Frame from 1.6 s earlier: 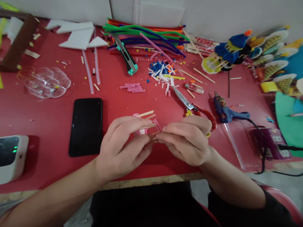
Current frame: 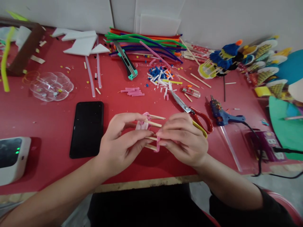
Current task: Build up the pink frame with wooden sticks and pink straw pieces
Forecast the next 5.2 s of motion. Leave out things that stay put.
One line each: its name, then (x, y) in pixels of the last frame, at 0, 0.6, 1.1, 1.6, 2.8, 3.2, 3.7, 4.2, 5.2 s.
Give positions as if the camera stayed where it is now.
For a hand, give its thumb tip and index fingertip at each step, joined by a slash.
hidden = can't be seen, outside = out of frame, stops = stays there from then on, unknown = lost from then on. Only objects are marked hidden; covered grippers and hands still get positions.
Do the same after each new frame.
pink frame with wooden sticks: (148, 129) (147, 129) (146, 129) (146, 130) (149, 126) (150, 123) stops
left hand: (145, 138)/(152, 135) (146, 139)/(152, 137) (145, 140)/(152, 136) (144, 141)/(152, 138) (135, 127)/(143, 115) (145, 137)/(150, 125) (147, 139)/(144, 134) (142, 135)/(142, 134) (143, 135)/(143, 135)
right hand: (159, 140)/(156, 139) (159, 141)/(159, 140) (159, 143)/(156, 141) (158, 145)/(155, 143) (158, 133)/(154, 134) (158, 137)/(155, 129) (158, 132)/(157, 133) (156, 133)/(157, 137) (155, 132)/(157, 137)

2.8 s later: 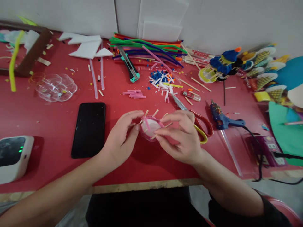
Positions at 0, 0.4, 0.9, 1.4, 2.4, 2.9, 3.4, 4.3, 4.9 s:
left hand: (137, 128)/(145, 117) (146, 139)/(151, 127) (148, 141)/(145, 135) (143, 137)/(143, 135) stops
right hand: (159, 135)/(155, 136) (159, 139)/(156, 131) (159, 134)/(157, 135) (157, 135)/(158, 139) (156, 134)/(158, 139) (156, 134)/(156, 138) (157, 134)/(156, 137) (158, 133)/(158, 138) (226, 121)/(226, 114)

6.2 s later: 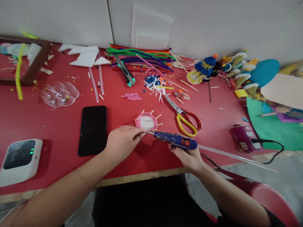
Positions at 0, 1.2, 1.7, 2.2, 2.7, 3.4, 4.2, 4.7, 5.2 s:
blue hot glue gun: (176, 140) hidden (185, 143) stops

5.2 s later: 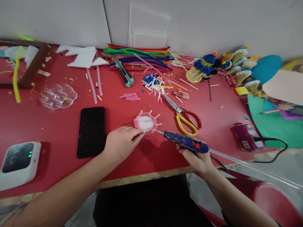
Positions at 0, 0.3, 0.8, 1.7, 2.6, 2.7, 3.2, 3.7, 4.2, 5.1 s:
blue hot glue gun: (186, 142) (185, 141) (211, 112) hidden hidden hidden (209, 115) stops
short pink straw piece: hidden hidden hidden (135, 98) (158, 83) (165, 95) (177, 143) (175, 116) (176, 102) (160, 120)
left hand: (141, 135)/(139, 138) (142, 134)/(140, 137) (141, 134)/(140, 136) (141, 135)/(141, 136) (142, 135)/(140, 137) (141, 135)/(140, 137) (141, 134)/(141, 135) (142, 134)/(142, 135) (143, 135)/(142, 134) (146, 133)/(141, 126)
right hand: (181, 150)/(179, 151) (181, 150)/(180, 151) (216, 119)/(213, 114) (137, 104)/(136, 103) (157, 88)/(155, 82) (165, 97)/(167, 96) (177, 148)/(179, 149) (172, 115)/(171, 118) (178, 102)/(172, 103) (167, 121)/(157, 117)

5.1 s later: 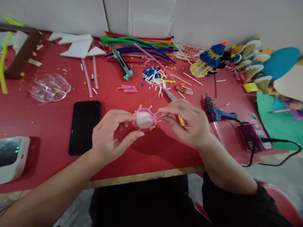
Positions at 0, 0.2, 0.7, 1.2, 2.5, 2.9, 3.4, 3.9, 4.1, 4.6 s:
short pink straw piece: (158, 117) (147, 125) (129, 118) (134, 118) (149, 127) (149, 123) (149, 124) (148, 122) (149, 122) (148, 125)
left hand: (142, 131)/(137, 123) (143, 131)/(145, 127) (121, 112)/(120, 113) (126, 112)/(124, 115) (139, 127)/(140, 124) (137, 126)/(141, 125) (138, 126)/(140, 123) (137, 126)/(139, 122) (137, 126)/(138, 122) (138, 127)/(142, 123)
right hand: (166, 118)/(156, 113) (160, 127)/(153, 125) (155, 132)/(155, 125) (153, 128)/(152, 129) (159, 127)/(159, 130) (161, 122)/(160, 124) (160, 123)/(160, 124) (161, 121)/(160, 124) (161, 121)/(160, 124) (160, 124)/(159, 127)

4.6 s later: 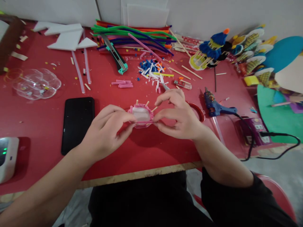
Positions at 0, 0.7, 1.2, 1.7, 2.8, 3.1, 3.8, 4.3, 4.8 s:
left hand: (133, 124)/(137, 120) (132, 126)/(140, 125) (131, 127)/(135, 127) (131, 126)/(131, 128) (130, 126)/(132, 129) (129, 127)/(133, 129) (129, 127)/(133, 129) (132, 128)/(138, 124) (134, 128)/(136, 121)
right hand: (157, 121)/(156, 123) (157, 120)/(155, 124) (156, 121)/(155, 124) (156, 121)/(155, 124) (156, 121)/(155, 124) (156, 121)/(154, 125) (156, 121)/(154, 125) (158, 124)/(155, 119) (146, 126)/(142, 124)

